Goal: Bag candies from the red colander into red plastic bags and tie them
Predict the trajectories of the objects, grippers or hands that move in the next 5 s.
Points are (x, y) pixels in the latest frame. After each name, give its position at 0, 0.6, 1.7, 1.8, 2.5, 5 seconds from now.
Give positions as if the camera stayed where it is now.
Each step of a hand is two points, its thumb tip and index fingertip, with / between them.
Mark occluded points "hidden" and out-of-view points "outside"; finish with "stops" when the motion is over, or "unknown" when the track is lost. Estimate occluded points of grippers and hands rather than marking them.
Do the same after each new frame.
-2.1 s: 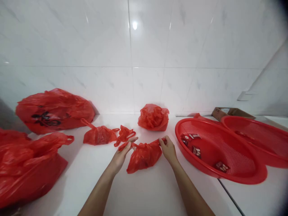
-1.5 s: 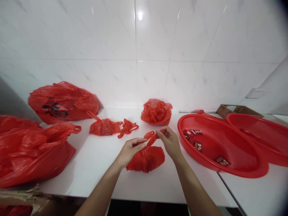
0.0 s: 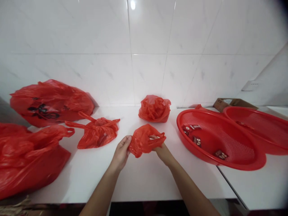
small red plastic bag: (145, 140) (157, 146) (143, 166) (145, 165) (157, 177) (161, 163)
left hand: (131, 137)/(135, 140) (121, 144)/(121, 145) (118, 153)/(118, 151) (118, 156)/(115, 148) (143, 166)/(144, 155) (127, 164)/(136, 181)
right hand: (150, 143)/(146, 138) (172, 139)/(171, 131) (165, 171)/(163, 178) (168, 168)/(162, 162) (177, 189)/(161, 189) (179, 136)/(175, 135)

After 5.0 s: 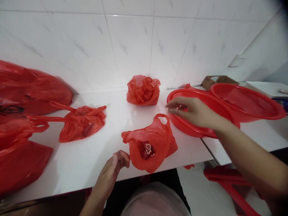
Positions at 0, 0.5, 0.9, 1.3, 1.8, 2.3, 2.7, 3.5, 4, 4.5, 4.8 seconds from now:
small red plastic bag: (149, 144) (149, 144) (149, 144) (153, 144) (145, 146) (147, 152) (146, 151) (146, 151) (147, 151) (136, 132) (140, 145)
dark red Dove chocolate packet: hidden hidden hidden (184, 104) (144, 138) (145, 138) (145, 138) (145, 138) (145, 138) hidden hidden
small dark wrapped candy: hidden hidden hidden (178, 99) (152, 135) (160, 142) (160, 142) (160, 143) (152, 156) hidden hidden
left hand: (115, 151)/(127, 165) (125, 160)/(117, 155) (133, 156)/(122, 147) (139, 152)/(130, 144) (122, 152)/(122, 152) (125, 161)/(122, 173) (124, 160)/(121, 174) (124, 159)/(121, 172) (122, 156)/(124, 153) (104, 129)/(95, 110) (110, 153)/(106, 138)
right hand: (168, 117)/(164, 116) (174, 114)/(173, 109) unknown

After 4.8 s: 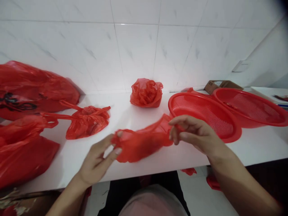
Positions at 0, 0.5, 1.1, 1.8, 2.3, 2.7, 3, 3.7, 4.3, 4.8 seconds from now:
small red plastic bag: (142, 143) (135, 154) (148, 165) (146, 154) (140, 152) (138, 154) (137, 146) (136, 143) (136, 138) (119, 137)
left hand: (113, 150)/(110, 135) (98, 127)/(91, 109) (150, 139)/(154, 146) (131, 144)/(144, 140) (129, 143)/(134, 141) (127, 138)/(131, 138) (132, 127)/(133, 128) (127, 126)/(127, 126) (120, 126)/(120, 123) (116, 131)/(113, 131)
right hand: (186, 131)/(178, 120) (206, 109)/(207, 102) (146, 144)/(140, 129) (149, 129)/(140, 122) (160, 131)/(159, 139) (145, 135)/(147, 137) (145, 127)/(147, 128) (147, 126)/(149, 131) (153, 122)/(154, 130) (156, 122)/(156, 123)

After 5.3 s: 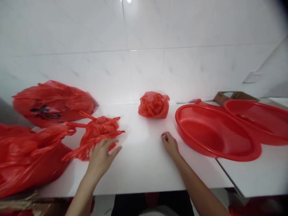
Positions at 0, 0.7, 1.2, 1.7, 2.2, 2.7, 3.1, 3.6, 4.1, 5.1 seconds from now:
thin red plastic bag with loop handles: hidden hidden hidden hidden hidden hidden hidden (141, 94) (145, 159) (146, 157)
red bag stuffed with spare bags: (153, 105) (153, 105) (153, 105) (153, 105) (153, 105) (153, 105) (153, 107) (130, 114) (135, 114) (135, 114)
red plastic colander: (216, 132) (216, 132) (216, 132) (216, 132) (263, 131) (269, 126) stops
red plastic colander: (260, 120) (271, 121) (266, 93) (145, 140) (194, 132) (201, 130) stops
left hand: (118, 147)/(116, 143) (120, 158)/(119, 153) (122, 158)/(121, 155) (119, 164)/(119, 158) (122, 160)/(121, 156) (123, 159)/(122, 155) (122, 160)/(123, 156) (121, 159)/(119, 152) (130, 152)/(131, 143) (155, 177)/(155, 168)
right hand: (162, 138)/(162, 139) (267, 133)/(272, 133) (268, 118)/(279, 113) (183, 159)/(177, 158) (207, 159)/(202, 156) (175, 136)/(175, 129) (155, 110)/(156, 106) (152, 95)/(147, 90) (157, 157)/(153, 144) (172, 168)/(172, 167)

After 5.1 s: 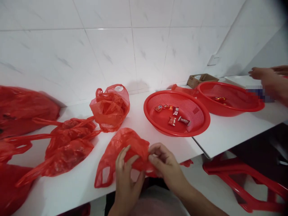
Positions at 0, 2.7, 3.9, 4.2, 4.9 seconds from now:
thin red plastic bag with loop handles: (124, 153) (142, 166) (134, 159) (135, 158) (137, 158)
red candy packet with black print: (159, 109) (155, 101) (142, 151) (137, 165) (137, 165)
red and gold candy packet: (166, 107) (162, 99) (150, 149) (148, 147) (145, 140)
left hand: (137, 169)/(136, 159) (107, 170)/(109, 158) (112, 162)/(113, 152) (111, 162)/(112, 151) (112, 161)/(111, 151)
right hand: (149, 157)/(150, 155) (154, 105)/(153, 105) (150, 152)/(134, 141) unknown

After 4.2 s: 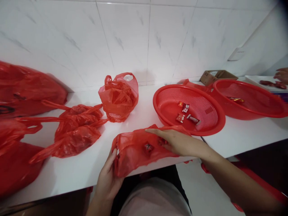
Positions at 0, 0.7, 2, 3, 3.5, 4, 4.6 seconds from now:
thin red plastic bag with loop handles: (142, 150) (144, 151) (162, 152) stops
red and gold candy packet: (158, 142) (156, 135) (150, 145) (133, 138) (131, 141) (133, 141) (136, 142)
left hand: (119, 151)/(120, 141) (120, 151)/(119, 141) (142, 145)/(143, 156) (130, 137)/(135, 139) (127, 142)/(132, 139) (129, 142)/(135, 140) (133, 143)/(136, 148)

